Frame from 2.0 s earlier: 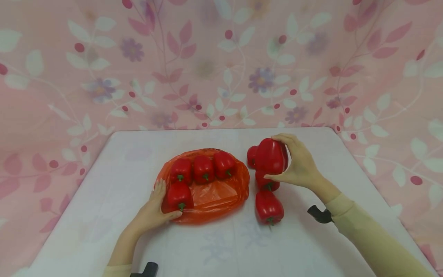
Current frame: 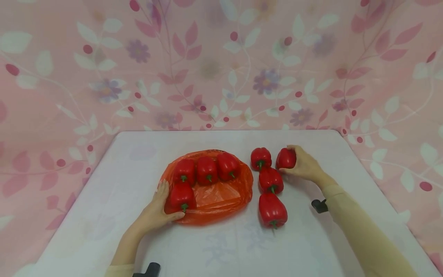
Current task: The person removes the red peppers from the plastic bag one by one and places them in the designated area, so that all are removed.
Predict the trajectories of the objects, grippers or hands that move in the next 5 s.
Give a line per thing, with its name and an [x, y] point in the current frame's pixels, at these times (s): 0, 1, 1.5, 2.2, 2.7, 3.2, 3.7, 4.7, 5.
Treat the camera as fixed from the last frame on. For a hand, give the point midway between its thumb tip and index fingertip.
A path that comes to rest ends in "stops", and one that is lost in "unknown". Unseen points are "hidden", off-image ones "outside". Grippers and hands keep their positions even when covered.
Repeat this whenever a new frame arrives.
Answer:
right hand: [284, 160] [286, 151] [271, 151] [237, 155] [213, 164] [192, 174] [177, 182] [172, 198] [173, 197]

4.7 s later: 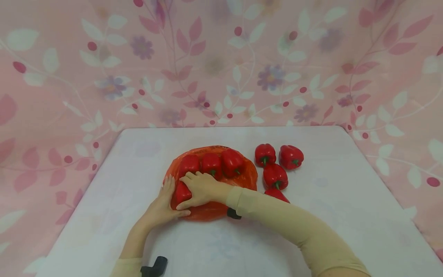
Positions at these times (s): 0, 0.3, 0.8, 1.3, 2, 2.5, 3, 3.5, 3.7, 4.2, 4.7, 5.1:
red bell pepper: [185, 193] [184, 191] [190, 178] [214, 159] [222, 157] [235, 154] [253, 152] [272, 152] [276, 154] [286, 157] [297, 159] [303, 161]
right hand: [177, 194] [178, 193] [185, 179] [209, 159] [218, 156] [230, 154] [249, 151] [266, 152] [271, 153] [282, 156] [293, 160] [299, 161]

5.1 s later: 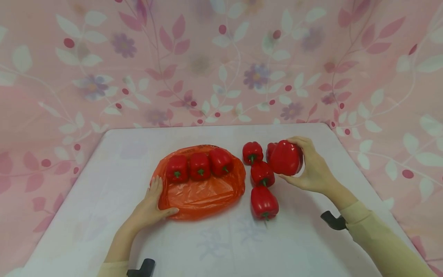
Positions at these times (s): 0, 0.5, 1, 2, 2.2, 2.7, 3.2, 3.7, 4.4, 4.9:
red bell pepper: [285, 158] [289, 166] [287, 174] [281, 176] stops
right hand: [284, 159] [286, 167] [285, 175] [276, 163] [272, 160] [258, 157] [239, 157] [213, 160] [199, 156] [203, 155]

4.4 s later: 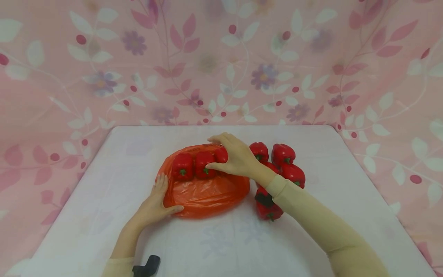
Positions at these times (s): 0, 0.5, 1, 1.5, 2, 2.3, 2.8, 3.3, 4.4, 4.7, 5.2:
red bell pepper: [222, 157] [222, 157] [221, 158] [222, 158] [221, 150] [217, 148] [217, 148] [228, 149] [263, 156] [270, 161] [283, 166]
right hand: [207, 154] [209, 153] [215, 158] [215, 159] [215, 151] [211, 149] [210, 150] [221, 151] [257, 158] [266, 162] [279, 169]

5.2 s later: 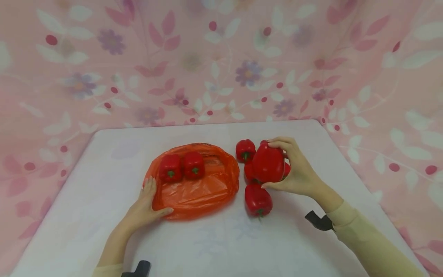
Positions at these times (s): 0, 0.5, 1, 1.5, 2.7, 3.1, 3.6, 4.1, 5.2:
red bell pepper: [269, 163] [281, 170] [289, 184] [283, 198] [280, 207] stops
right hand: [265, 166] [280, 174] [286, 189] [278, 203] [269, 179] [260, 168] [241, 165] [217, 163] [187, 167]

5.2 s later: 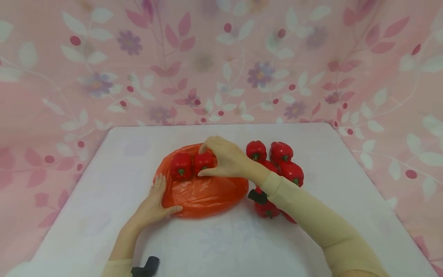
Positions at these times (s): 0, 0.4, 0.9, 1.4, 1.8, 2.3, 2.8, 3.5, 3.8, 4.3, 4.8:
red bell pepper: [204, 163] [204, 163] [204, 163] [200, 162] [200, 161] [202, 152] [202, 153] [215, 154] [221, 153] [230, 152] [240, 151]
right hand: [199, 165] [195, 164] [193, 158] [195, 160] [196, 161] [196, 152] [196, 153] [208, 153] [215, 153] [224, 152] [234, 150]

